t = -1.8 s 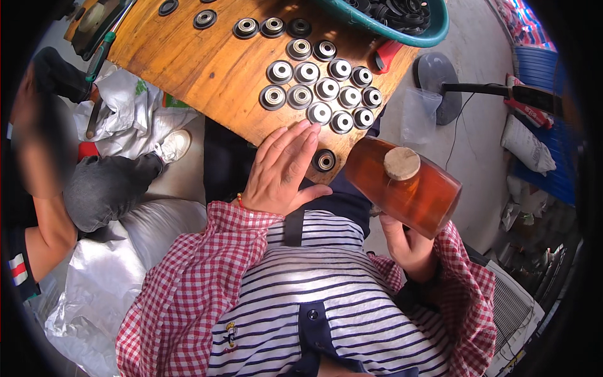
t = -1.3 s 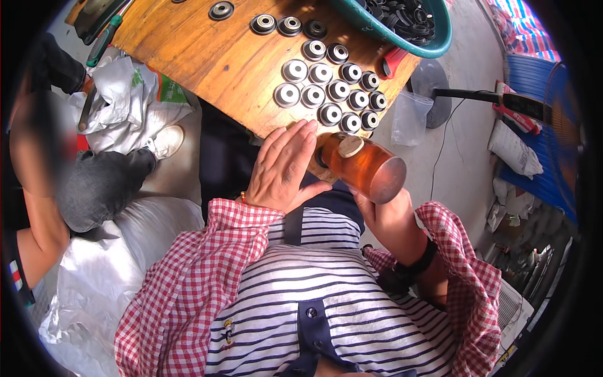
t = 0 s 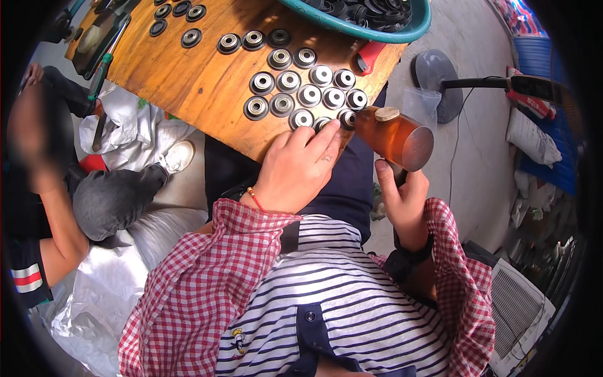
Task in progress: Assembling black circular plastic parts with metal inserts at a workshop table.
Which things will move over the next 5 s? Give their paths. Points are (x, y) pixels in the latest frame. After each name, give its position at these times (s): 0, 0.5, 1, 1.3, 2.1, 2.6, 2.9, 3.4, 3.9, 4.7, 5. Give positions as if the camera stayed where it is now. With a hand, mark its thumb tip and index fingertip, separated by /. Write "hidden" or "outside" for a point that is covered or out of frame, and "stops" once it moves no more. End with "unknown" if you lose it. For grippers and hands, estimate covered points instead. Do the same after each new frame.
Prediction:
amber mallet: (394, 138) (354, 163) (347, 166) (393, 139) (353, 155) (378, 175) (399, 173) (421, 156) (375, 165) (367, 155) (367, 153)
black wheel with metal insert: hidden (270, 161) (252, 168) (266, 179) hidden hidden hidden hidden hidden hidden hidden
black wheel with metal insert: (323, 125) (291, 157) (291, 157) (291, 157) (291, 157) (232, 121) (207, 42) stops
left hand: (326, 165)/(337, 136) (275, 176)/(265, 144) (236, 141)/(264, 142) (297, 170)/(286, 157) (299, 189)/(286, 132) (247, 135)/(231, 107) (213, 55)/(191, 22) (346, 181)/(361, 137) (320, 206)/(317, 171) (319, 206)/(310, 176) (320, 204)/(311, 177)
right hand: (380, 165)/(391, 152) (350, 192)/(355, 175) (350, 190)/(356, 173) (373, 175)/(376, 162) (345, 190)/(350, 178) (369, 207)/(361, 195) (386, 200)/(382, 185) (395, 178)/(396, 166) (355, 198)/(360, 179) (349, 184)/(357, 165) (352, 184)/(359, 162)

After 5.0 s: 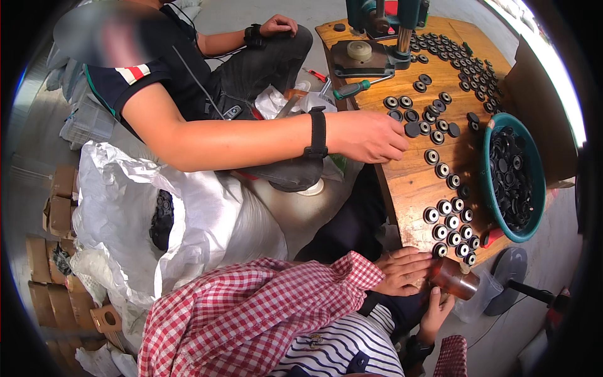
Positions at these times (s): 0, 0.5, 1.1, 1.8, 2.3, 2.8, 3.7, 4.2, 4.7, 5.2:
amber mallet: (453, 279) (455, 281) (440, 265) (448, 277) (431, 307) (413, 307) (442, 290) (466, 283) (458, 282) (444, 292)
black wheel with metal insert: hidden hidden hidden (411, 240) (409, 243) (408, 245) (413, 260) (415, 260) (416, 266) (388, 186)
black wheel with metal insert: (431, 215) (431, 215) (431, 215) (431, 215) (431, 215) (431, 215) (431, 215) (431, 215) (431, 215) (416, 242)
left hand: (417, 288)/(430, 268) (418, 292)/(430, 272) (406, 279)/(412, 260) (412, 263)/(417, 237) (407, 263)/(413, 249) (408, 262)/(415, 251) (404, 266)/(420, 245) (401, 279)/(420, 241) (409, 277)/(427, 256) (407, 249)/(420, 238)
right hand: (435, 291)/(443, 283) (437, 292)/(443, 284) (422, 277)/(425, 269) (435, 291)/(443, 279) (421, 318)/(424, 313) (403, 319)/(407, 314) (429, 302)/(432, 295) (445, 292)/(449, 282) (447, 294)/(444, 288) (433, 305)/(431, 305)

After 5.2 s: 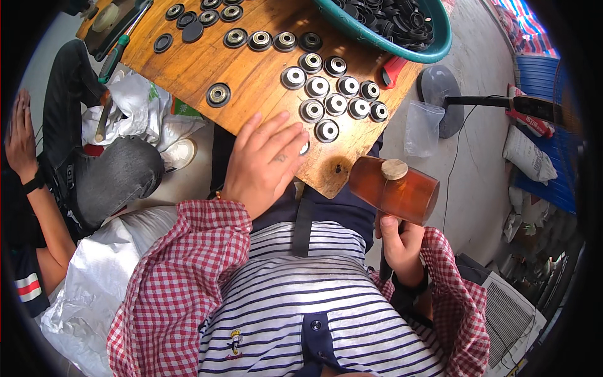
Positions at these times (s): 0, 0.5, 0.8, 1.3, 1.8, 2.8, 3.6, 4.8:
amber mallet: (394, 189) (364, 183) (347, 181) (404, 185) (388, 188) (415, 176) (369, 181) (400, 195)
black wheel with metal insert: (301, 146) (315, 176) (287, 144) (241, 95) (209, 53) stops
black wheel with metal insert: (327, 130) (327, 130) (327, 130) (327, 130) (321, 140) (307, 163) (241, 80) (241, 80)
black wheel with metal insert: (293, 77) (293, 77) (293, 77) (293, 77) (293, 77) (293, 77) (293, 77) (326, 154)
left hand: (296, 159)/(305, 134) (316, 201)/(305, 144) (321, 198)/(310, 141) (250, 107)/(240, 83) (315, 186)/(325, 160) (317, 177)/(318, 145) (322, 197)/(313, 139) (314, 175)/(321, 145)
right hand: (384, 218)/(382, 213) (366, 221)/(369, 185) (348, 203)/(354, 193) (395, 212)/(388, 200) (376, 216)/(376, 210) (405, 202)/(398, 194) (366, 210)/(372, 192) (381, 224)/(385, 214)

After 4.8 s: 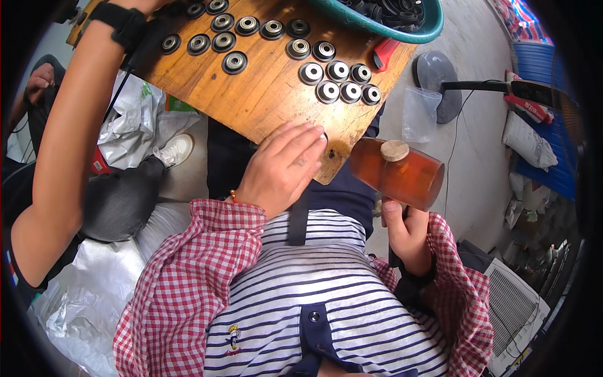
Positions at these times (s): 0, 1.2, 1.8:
amber mallet: (397, 173) (364, 185) (324, 164)
black wheel with metal insert: (321, 139) (258, 119) (258, 119)
black wheel with metal insert: (328, 91) (302, 142) hidden
left hand: (309, 162)/(316, 131) (306, 165)/(312, 138) (309, 184)/(293, 128)
right hand: (382, 203)/(384, 194) (355, 204)/(353, 199) (345, 193)/(345, 164)

